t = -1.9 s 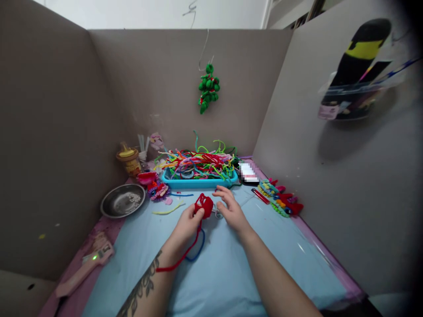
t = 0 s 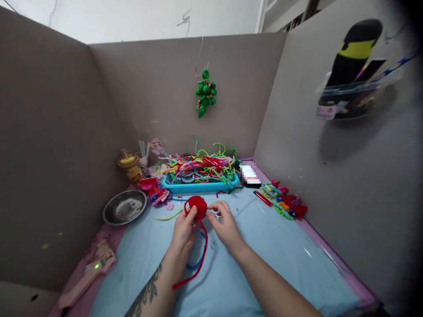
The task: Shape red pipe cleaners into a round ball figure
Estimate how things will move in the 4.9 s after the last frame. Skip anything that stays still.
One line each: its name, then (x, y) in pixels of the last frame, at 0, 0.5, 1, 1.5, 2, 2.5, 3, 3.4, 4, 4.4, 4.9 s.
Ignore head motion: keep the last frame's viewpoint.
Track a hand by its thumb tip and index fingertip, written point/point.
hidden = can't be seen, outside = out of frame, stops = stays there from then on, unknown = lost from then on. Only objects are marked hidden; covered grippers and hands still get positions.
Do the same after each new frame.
red pipe cleaner ball: (196, 208) (198, 203) (200, 204) (201, 204) (197, 204) (191, 201) (190, 201) (194, 202) (201, 205) stops
left hand: (196, 206)/(198, 206) (205, 212)/(204, 206) (203, 211)/(203, 206) (203, 211)/(202, 206) (200, 208)/(198, 204) (193, 205)/(191, 198) (191, 205)/(189, 199) (194, 205)/(195, 200) (201, 208)/(201, 202) (202, 210)/(201, 204) (205, 210)/(208, 207)
right hand: (208, 212)/(206, 210) (208, 215)/(205, 217) (211, 213)/(209, 213) (212, 213)/(210, 215) (206, 216)/(207, 211) (208, 215)/(210, 219) (209, 223)/(211, 225) (215, 210)/(216, 214) (210, 214)/(209, 216) (211, 209)/(210, 212) (209, 211)/(207, 214)

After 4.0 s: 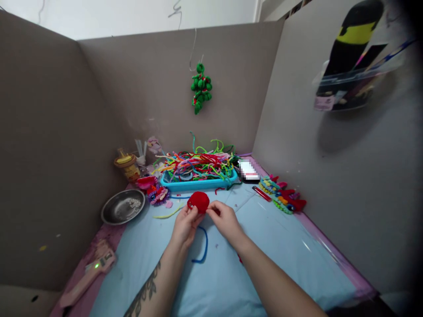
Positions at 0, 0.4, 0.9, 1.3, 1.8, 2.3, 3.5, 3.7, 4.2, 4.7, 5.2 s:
red pipe cleaner ball: (198, 203) (200, 202) (199, 203) (199, 200) (198, 200) (198, 200) (197, 202) (185, 199) (178, 200) (186, 203) (192, 205)
left hand: (198, 206)/(198, 199) (200, 207)/(199, 202) (202, 208)/(206, 204) (197, 206)/(199, 200) (204, 210)/(201, 202) (202, 209)/(200, 203) (204, 211)/(199, 203) (186, 201)/(182, 197) (178, 200)/(176, 197) (187, 203)/(186, 199) (193, 205)/(193, 202)
right hand: (208, 211)/(207, 213) (208, 206)/(208, 209) (206, 208)/(205, 211) (206, 210)/(204, 213) (206, 209)/(208, 212) (206, 208)/(207, 212) (210, 208)/(210, 198) (219, 201)/(215, 198) (200, 224)/(195, 228) (200, 219)/(196, 219) (204, 218)/(201, 222)

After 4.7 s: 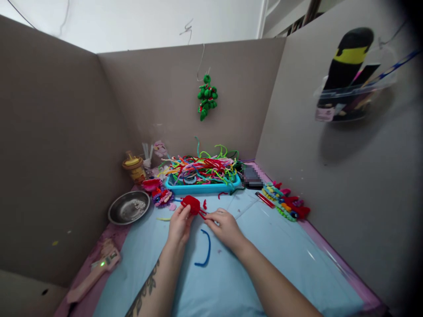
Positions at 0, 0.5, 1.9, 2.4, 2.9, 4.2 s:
red pipe cleaner ball: (191, 205) (197, 207) (205, 208) (212, 213) (208, 211) (201, 207)
left hand: (192, 206)/(191, 202) (198, 208)/(198, 205) (211, 218)/(211, 213) (214, 224)/(217, 222) (206, 213)/(207, 207) (204, 211)/(201, 206)
right hand: (204, 221)/(201, 221) (208, 221)/(205, 225) (212, 214)/(207, 209) (231, 207)/(228, 208) (216, 209)/(217, 198) (211, 213)/(213, 217)

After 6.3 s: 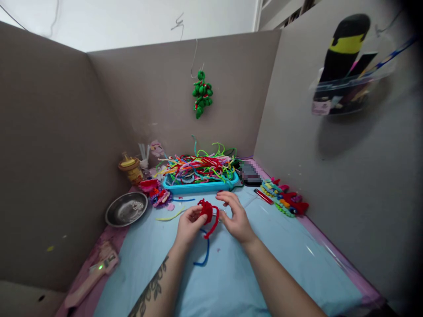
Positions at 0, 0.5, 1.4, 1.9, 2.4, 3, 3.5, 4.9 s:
red pipe cleaner ball: (206, 211) (209, 224) (206, 222) (203, 208) (200, 207) (200, 206) (196, 204) (199, 206)
left hand: (207, 215)/(204, 209) (206, 221)/(207, 215) (206, 220)/(204, 215) (202, 210)/(198, 205) (201, 210)/(203, 208) (201, 209)/(203, 206) (197, 207)/(197, 204) (205, 213)/(201, 203)
right hand: (219, 210)/(216, 202) (212, 216)/(210, 207) (206, 221)/(205, 218) (208, 218)/(202, 217) (207, 221)/(198, 221) (212, 210)/(208, 212) (215, 203)/(209, 206) (209, 211)/(210, 214)

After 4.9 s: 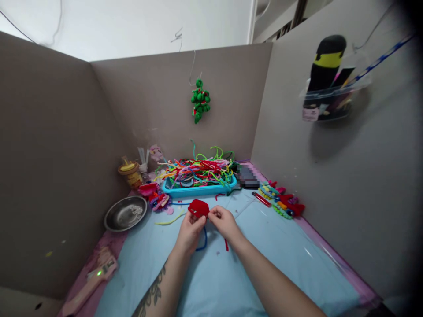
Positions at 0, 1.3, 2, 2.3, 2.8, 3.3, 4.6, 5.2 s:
red pipe cleaner ball: (199, 209) (189, 207) (190, 206) (189, 207) (192, 208) (192, 208) (208, 216) (209, 223)
left hand: (205, 216)/(201, 206) (193, 209)/(190, 206) (194, 209)/(192, 206) (192, 209)/(190, 205) (194, 209)/(191, 206) (198, 212)/(194, 207) (214, 223)/(212, 217) (205, 217)/(203, 215)
right hand: (209, 214)/(210, 217) (210, 216)/(208, 217) (207, 219)/(203, 219) (206, 214)/(206, 216) (205, 214)/(207, 215) (207, 217)/(206, 209) (211, 213)/(207, 213) (214, 212)/(212, 217)

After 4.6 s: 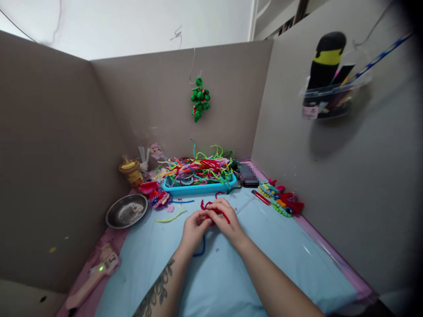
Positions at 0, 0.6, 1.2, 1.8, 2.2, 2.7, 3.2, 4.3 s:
red pipe cleaner ball: (208, 214) (208, 220) (208, 221) (206, 220) (208, 217) (206, 212) (209, 211) (198, 205)
left hand: (213, 220)/(211, 215) (205, 215)/(203, 213) (205, 214)/(201, 211) (211, 217)/(204, 210) (212, 220)/(211, 212) (204, 215)/(203, 206) (204, 212)/(202, 209) (197, 208)/(196, 203)
right hand: (210, 211)/(207, 210) (214, 210)/(211, 215) (210, 214)/(207, 217) (211, 213)/(209, 216) (212, 211)/(211, 215) (210, 209)/(209, 200) (207, 214)/(209, 200) (207, 213)/(205, 210)

